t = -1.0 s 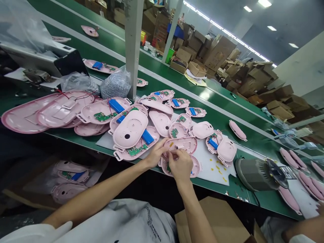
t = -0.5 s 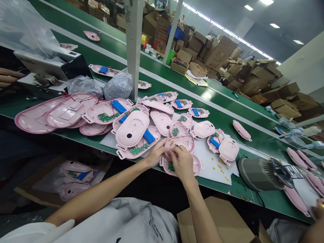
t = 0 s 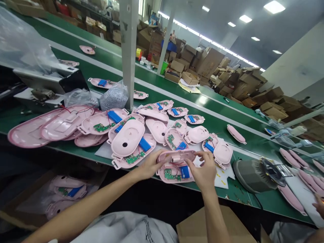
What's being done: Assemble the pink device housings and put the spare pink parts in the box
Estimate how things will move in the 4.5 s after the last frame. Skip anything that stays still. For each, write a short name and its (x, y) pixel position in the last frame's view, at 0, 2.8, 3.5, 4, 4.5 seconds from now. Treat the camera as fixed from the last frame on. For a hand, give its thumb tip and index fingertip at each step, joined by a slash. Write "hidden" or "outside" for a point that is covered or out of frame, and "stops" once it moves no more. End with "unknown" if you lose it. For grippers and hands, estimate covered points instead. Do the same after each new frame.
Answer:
pink oval housing cover with red wires: (176, 157) (237, 136) stops
pink oval housing cover with red wires: hidden outside (181, 165) (170, 156) (176, 160)
pink housing base with circuit board and battery: hidden (171, 163) (159, 169) (166, 169) (166, 169)
left hand: (167, 164)/(172, 155) (168, 150)/(166, 152) (163, 156)/(164, 157) (154, 158)/(154, 160) (157, 156)/(157, 156)
right hand: (183, 161)/(189, 156) (254, 236)/(253, 230) (193, 158)/(194, 151) (177, 155)/(178, 148) (183, 156)/(186, 150)

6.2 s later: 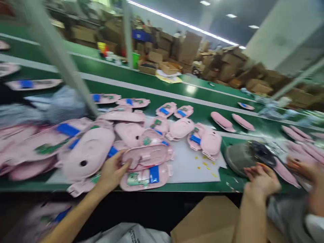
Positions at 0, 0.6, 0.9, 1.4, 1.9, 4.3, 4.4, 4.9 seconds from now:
pink oval housing cover with red wires: (145, 156) (132, 165) (131, 165) (132, 164) (130, 165) (136, 159) (136, 163) (135, 159)
left hand: (131, 160)/(129, 154) (128, 165)/(133, 153) (125, 165)/(130, 153) (124, 166)/(128, 155) (123, 166)/(128, 154) (128, 160)/(126, 159) (128, 161)/(127, 160) (123, 163)/(124, 162)
right hand: (257, 161)/(254, 163) (133, 157)/(136, 159) (130, 159)/(135, 159) (131, 158)/(140, 158) (128, 159)/(131, 160) (248, 155)/(247, 156) (243, 157)/(243, 158) (130, 180)/(128, 183)

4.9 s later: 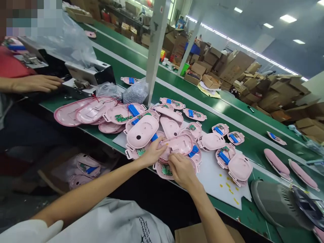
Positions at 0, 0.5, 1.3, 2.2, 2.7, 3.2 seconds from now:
pink oval housing cover with red wires: (177, 146) (176, 145) (172, 141) (172, 145) (174, 162) (175, 159)
left hand: (169, 145)/(167, 145) (170, 145)/(170, 146) (169, 145)/(168, 145) (165, 154)/(169, 145) (163, 157)/(171, 152) (167, 138)/(180, 140)
right hand: (170, 160)/(167, 162) (172, 150)/(168, 150) (181, 136)/(179, 139) (167, 151)/(172, 155) (184, 163)/(193, 142) (172, 179)/(178, 151)

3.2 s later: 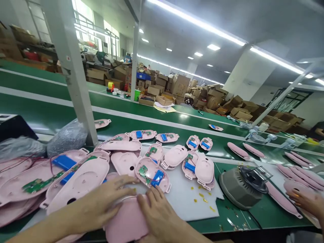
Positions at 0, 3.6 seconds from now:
pink oval housing cover with red wires: (129, 219) (85, 219)
pink housing base with circuit board and battery: (129, 228) (85, 224)
left hand: (117, 191)/(135, 185) outside
right hand: outside/(142, 197) outside

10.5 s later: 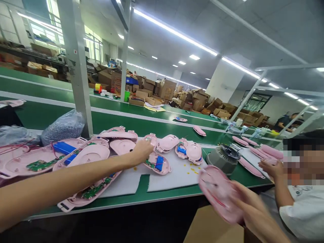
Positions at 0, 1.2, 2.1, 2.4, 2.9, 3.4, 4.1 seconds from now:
pink housing base with circuit board and battery: (156, 163) (160, 176) stops
pink oval housing cover with red wires: (221, 194) (170, 160) (162, 164) (165, 163) (169, 171) (164, 168) (163, 167)
left hand: (150, 151)/(150, 154) (162, 167)/(164, 169) (159, 159)/(155, 155) (158, 158)/(156, 156) (153, 169)/(153, 167) (156, 167)/(158, 163) (156, 164)/(159, 160)
right hand: (223, 166)/(217, 175) (177, 155)/(177, 156) (159, 159)/(161, 158) (197, 144)/(197, 146) unknown

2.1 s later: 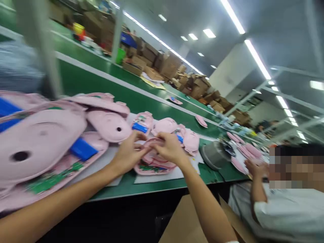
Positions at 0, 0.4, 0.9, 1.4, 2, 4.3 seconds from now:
pink oval housing cover with red wires: (157, 153) (159, 151) (164, 161) (159, 158) (156, 157) (150, 146)
left hand: (155, 147)/(149, 140) (153, 144)/(149, 141) (144, 157)/(144, 154) (148, 155)/(151, 150) (149, 152)/(153, 147) (148, 141)/(144, 138)
right hand: (153, 146)/(155, 145) (202, 136)/(200, 139) unknown

